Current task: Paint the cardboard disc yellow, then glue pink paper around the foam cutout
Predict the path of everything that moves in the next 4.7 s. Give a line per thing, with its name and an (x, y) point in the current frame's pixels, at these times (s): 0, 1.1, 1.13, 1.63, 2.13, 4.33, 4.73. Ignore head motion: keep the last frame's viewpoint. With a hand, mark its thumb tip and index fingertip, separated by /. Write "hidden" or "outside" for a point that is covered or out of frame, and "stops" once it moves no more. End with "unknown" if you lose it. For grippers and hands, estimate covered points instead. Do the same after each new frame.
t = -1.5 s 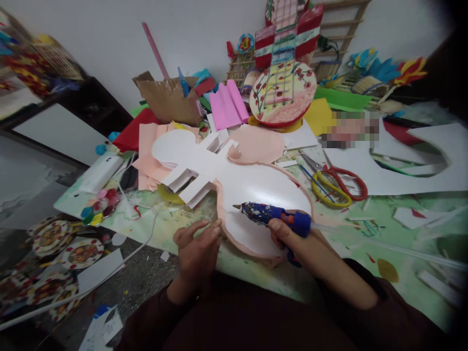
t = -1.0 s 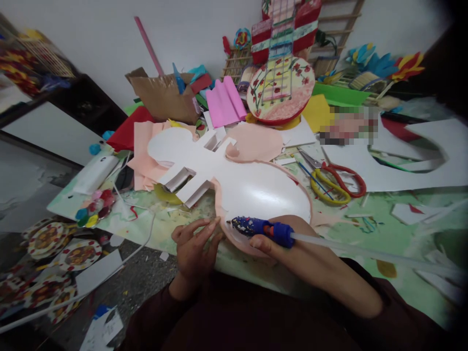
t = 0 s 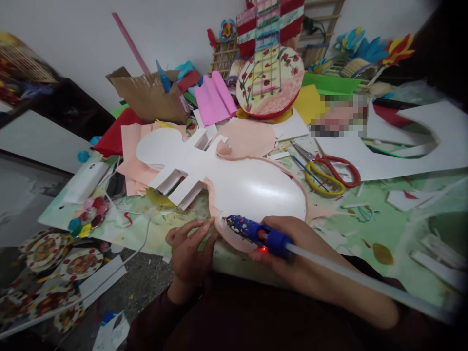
blue hot glue gun: (257, 234) (267, 234) (270, 231) (275, 219) (276, 216) hidden (248, 214)
left hand: (211, 227)/(213, 219) (212, 227)/(214, 229) (212, 228)/(215, 229) (214, 233)/(226, 224) (212, 238)/(219, 214) (170, 199)/(186, 192) (209, 219)/(194, 197)
right hand: (252, 250)/(262, 250) (251, 245)/(266, 255) (253, 242)/(264, 252) (263, 228)/(257, 220) (264, 224)/(260, 219) unknown

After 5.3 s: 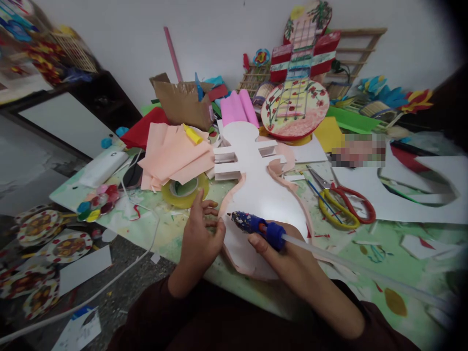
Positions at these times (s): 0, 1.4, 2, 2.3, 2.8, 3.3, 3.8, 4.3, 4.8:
blue hot glue gun: (258, 228) (249, 234) (251, 247) (261, 246) (281, 243) stops
left hand: (221, 219)/(204, 187) (218, 224)/(200, 194) (218, 223)/(200, 195) (215, 220)/(199, 195) (222, 214)/(209, 194) (222, 205)/(213, 189) (221, 206)/(214, 192) (231, 198)/(225, 184) (236, 188)/(234, 181)
right hand: (247, 233)/(249, 242) (238, 239)/(244, 249) (239, 254)/(246, 265) unknown

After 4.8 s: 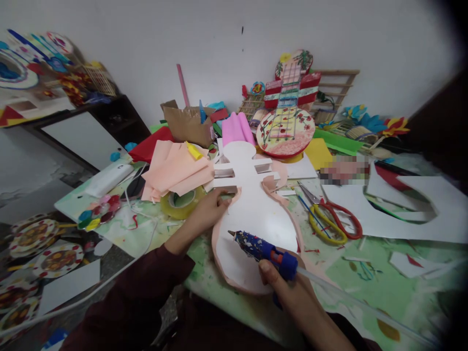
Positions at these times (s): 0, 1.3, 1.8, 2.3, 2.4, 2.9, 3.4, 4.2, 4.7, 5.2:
blue hot glue gun: (267, 253) (267, 253) (267, 253) (266, 252) (263, 254) (245, 260) (244, 263) (262, 264) (266, 261) (269, 261)
left hand: (230, 201)/(229, 194) (229, 199)/(225, 207) (230, 198)/(226, 208) (221, 205)/(220, 216) (213, 212)/(217, 217) (213, 233)/(218, 228) (214, 233)/(216, 228) (215, 240)/(217, 231) (221, 239)/(217, 229) (223, 249)/(214, 222)

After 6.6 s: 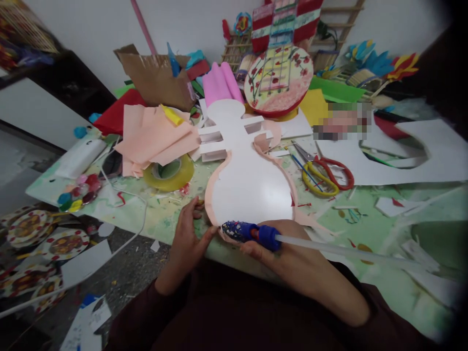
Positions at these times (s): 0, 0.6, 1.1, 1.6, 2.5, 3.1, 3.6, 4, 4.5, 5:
blue hot glue gun: (251, 233) (270, 228) (271, 227) (271, 226) (279, 222) (244, 231) (238, 234) (241, 232) stops
white lute-shaped foam cutout with pink paper edging: (245, 168) (247, 168) (248, 168) (245, 168) (244, 169) (236, 169) (232, 171) (233, 170) (236, 169) (238, 168)
left hand: (213, 223)/(198, 196) (217, 218)/(201, 192) (225, 238)/(197, 190) (221, 227)/(198, 188) (217, 231)/(189, 186) (224, 228)/(194, 187) (224, 230)/(194, 189) (225, 227)/(195, 188) (226, 225)/(198, 187) (222, 224)/(199, 189)
right hand: (236, 244)/(251, 253) (257, 232)/(276, 251) (261, 231)/(271, 248) (263, 229)/(269, 244) (263, 230)/(274, 241) (240, 239)/(249, 244) (238, 240)/(240, 242) (243, 239)/(242, 242) (243, 237)/(245, 240) (244, 236)/(246, 239)

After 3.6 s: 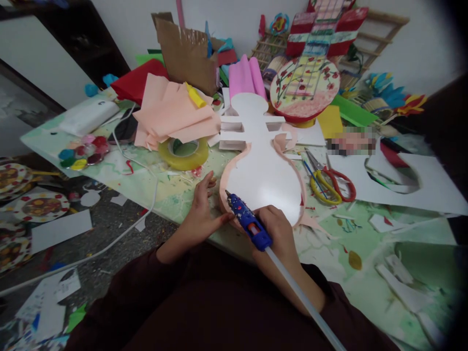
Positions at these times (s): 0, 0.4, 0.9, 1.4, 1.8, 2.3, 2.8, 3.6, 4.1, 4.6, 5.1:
blue hot glue gun: (249, 221) (253, 220) (254, 218) (254, 217) (254, 216) (281, 217) (277, 221) (290, 227) (299, 219) (298, 218) (339, 216)
white lute-shaped foam cutout with pink paper edging: (260, 160) (260, 160) (263, 160) (265, 159) (265, 159) (271, 162) (274, 160) (275, 159) (277, 161) (277, 161) (270, 158)
left hand: (235, 215)/(212, 172) (236, 213)/(213, 171) (238, 211)/(216, 171) (233, 210)/(217, 172) (231, 208)/(213, 171) (233, 209)/(217, 172) (232, 209)/(217, 170) (234, 209)/(218, 170) (238, 200)/(222, 169) (246, 213)/(225, 170) (188, 174)/(191, 185)
right hand: (249, 226)/(251, 228) (253, 226)/(254, 229) (254, 225)/(257, 228) (256, 223)/(257, 227) (255, 225)/(256, 226) (267, 222)/(281, 231) (262, 225)/(278, 236) (275, 231)/(290, 242) (283, 219)/(302, 239) (282, 218)/(299, 237) (338, 212)/(316, 233)

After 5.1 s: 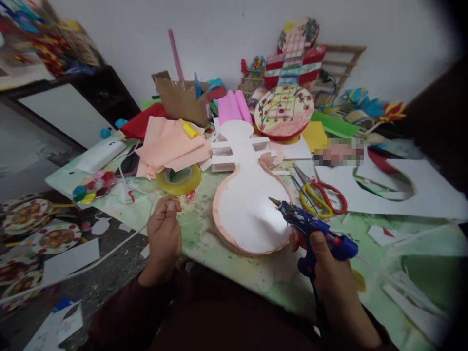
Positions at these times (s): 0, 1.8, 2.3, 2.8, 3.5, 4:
blue hot glue gun: (316, 232) (376, 285) (327, 246) (257, 210) (245, 200) (246, 200)
white lute-shaped foam cutout with pink paper edging: (249, 180) (266, 183) (290, 201) stops
left hand: (175, 202)/(180, 211) (227, 159)/(233, 149) (258, 157)/(262, 148) (198, 189)/(201, 185) (214, 190)/(217, 193) (190, 177)/(189, 181)
right hand: (310, 228)/(300, 251) (383, 301)/(330, 274) (321, 252)/(303, 252) (242, 218)/(247, 221) (230, 201)/(244, 213) (232, 201)/(247, 215)

